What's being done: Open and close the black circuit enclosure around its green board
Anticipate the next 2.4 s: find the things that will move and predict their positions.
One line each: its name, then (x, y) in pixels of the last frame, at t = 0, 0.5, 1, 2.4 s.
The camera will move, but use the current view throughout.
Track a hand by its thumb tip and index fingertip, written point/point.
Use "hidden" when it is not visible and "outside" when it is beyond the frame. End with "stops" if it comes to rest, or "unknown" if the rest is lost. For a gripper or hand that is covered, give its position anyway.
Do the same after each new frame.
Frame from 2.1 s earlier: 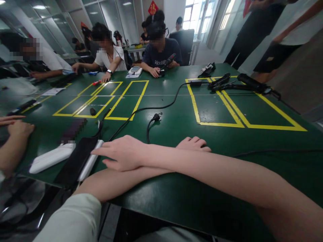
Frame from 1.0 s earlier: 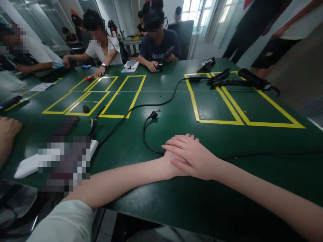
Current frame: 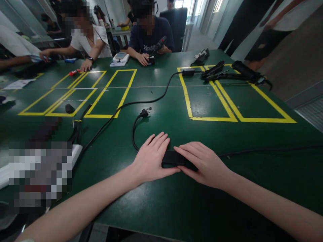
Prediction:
left hand: (179, 170)/(171, 141) (174, 167)/(172, 149) (174, 169)/(169, 158) (176, 165)/(165, 157)
right hand: (179, 165)/(172, 151) (178, 162)/(175, 153) (178, 166)/(174, 155) (180, 162)/(177, 156)

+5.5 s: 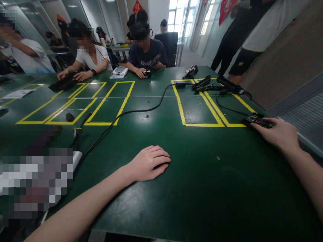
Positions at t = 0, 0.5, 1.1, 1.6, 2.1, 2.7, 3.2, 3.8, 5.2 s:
green circuit board with black power cord: (260, 122) (204, 134) (203, 137) (203, 137) (202, 139) (197, 129) (168, 155) (168, 149) (168, 149)
black plastic enclosure half: hidden hidden hidden (150, 166) (159, 164) (165, 163) (164, 165) (165, 169) (166, 165)
black plastic enclosure half: hidden (166, 138) (165, 144) (154, 146) (158, 144) (166, 150) (161, 148) (166, 139) (166, 138)
left hand: (168, 165)/(171, 164) (166, 162)/(169, 142) (153, 152)/(168, 146) (155, 154)/(156, 152) (150, 152)/(161, 147) (162, 157)/(166, 153) (163, 163)/(165, 151) (165, 176)/(166, 140) (159, 150)/(157, 150)
right hand: (251, 121)/(257, 121) (201, 140)/(199, 132) (201, 143)/(197, 133) (201, 143)/(197, 133) (201, 144)/(196, 134) (189, 134)/(189, 127) (170, 159)/(164, 151) (170, 154)/(166, 146) (172, 158)/(164, 139)

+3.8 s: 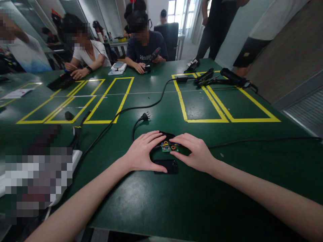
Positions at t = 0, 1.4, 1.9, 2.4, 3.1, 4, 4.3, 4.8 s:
green circuit board with black power cord: (170, 147) (169, 147) (169, 146) (168, 148) (168, 148) (168, 146) (168, 149) (169, 158)
left hand: (166, 174)/(167, 137) (160, 147)/(158, 147) (159, 146)/(161, 145) (159, 147)/(165, 144) (160, 146)/(165, 144) (154, 147)/(156, 147) (154, 148)/(156, 149) (152, 158)/(154, 159)
right hand: (171, 151)/(167, 144) (174, 156)/(165, 137) (176, 153)/(173, 147) (175, 154)/(171, 152) (176, 150)/(173, 151) (188, 149)/(183, 148) (189, 152)/(184, 151) (190, 158)/(185, 156)

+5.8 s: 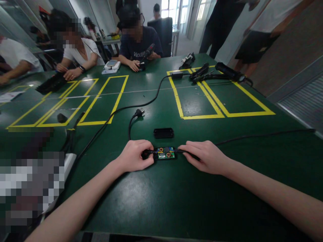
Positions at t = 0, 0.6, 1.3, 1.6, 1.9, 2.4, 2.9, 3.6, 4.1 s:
black plastic enclosure half: (164, 133) (164, 133) (164, 133) (164, 133) (164, 133) (164, 132) (167, 140) (166, 142) (167, 143)
left hand: (150, 155)/(151, 155) (151, 154)/(153, 153) (153, 153)/(153, 155) (156, 150)/(151, 156) (156, 151)/(152, 155) (155, 151)/(160, 138) (155, 152)/(162, 145) (156, 153)/(161, 146) (156, 153)/(160, 150)
right hand: (184, 152)/(179, 152) (185, 153)/(177, 150) (185, 152)/(180, 152) (183, 152)/(179, 152) (182, 152)/(179, 153) (181, 154)/(177, 152) (182, 146)/(173, 136) (185, 151)/(173, 144) (186, 152)/(173, 145)

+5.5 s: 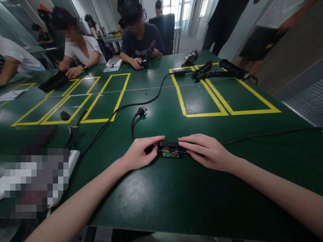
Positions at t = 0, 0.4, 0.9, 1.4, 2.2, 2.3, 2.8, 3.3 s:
black plastic enclosure half: (171, 157) (171, 156) (171, 156) (171, 151) (176, 155) (176, 156) (177, 155) (179, 154)
black plastic enclosure half: (170, 144) (171, 150) (171, 150) (171, 145) (176, 149) (175, 150) (177, 150) (179, 149)
left hand: (156, 148)/(166, 139) (154, 150)/(167, 145) (164, 161)/(164, 152) (164, 153)/(165, 146) (174, 162)/(174, 144) (176, 162)/(173, 145) (175, 159)/(170, 148) (175, 157)/(170, 147)
right hand: (190, 151)/(177, 145) (190, 153)/(177, 150) (190, 155)/(178, 153) (184, 157)/(177, 146) (187, 154)/(178, 150) (189, 153)/(180, 152) (187, 157)/(175, 147) (182, 156)/(173, 145)

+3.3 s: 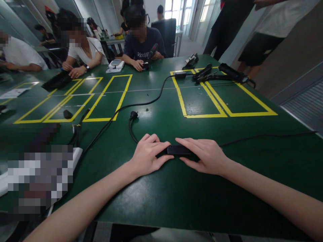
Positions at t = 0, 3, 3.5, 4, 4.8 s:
green circuit board with black power cord: hidden (283, 109) (250, 115) (206, 143) (203, 144)
black plastic enclosure half: (179, 153) (259, 121) (241, 123) (195, 182) (177, 169)
black plastic enclosure half: (179, 148) (264, 115) (230, 133) (180, 159) (178, 150)
left hand: (175, 156)/(170, 146) (166, 155)/(174, 145) (166, 154)/(173, 147) (180, 179)/(180, 158) (177, 181)/(179, 167)
right hand: (182, 155)/(173, 144) (274, 103)/(287, 107) (241, 114)/(246, 116) (203, 147)/(198, 143) (201, 147)/(195, 144)

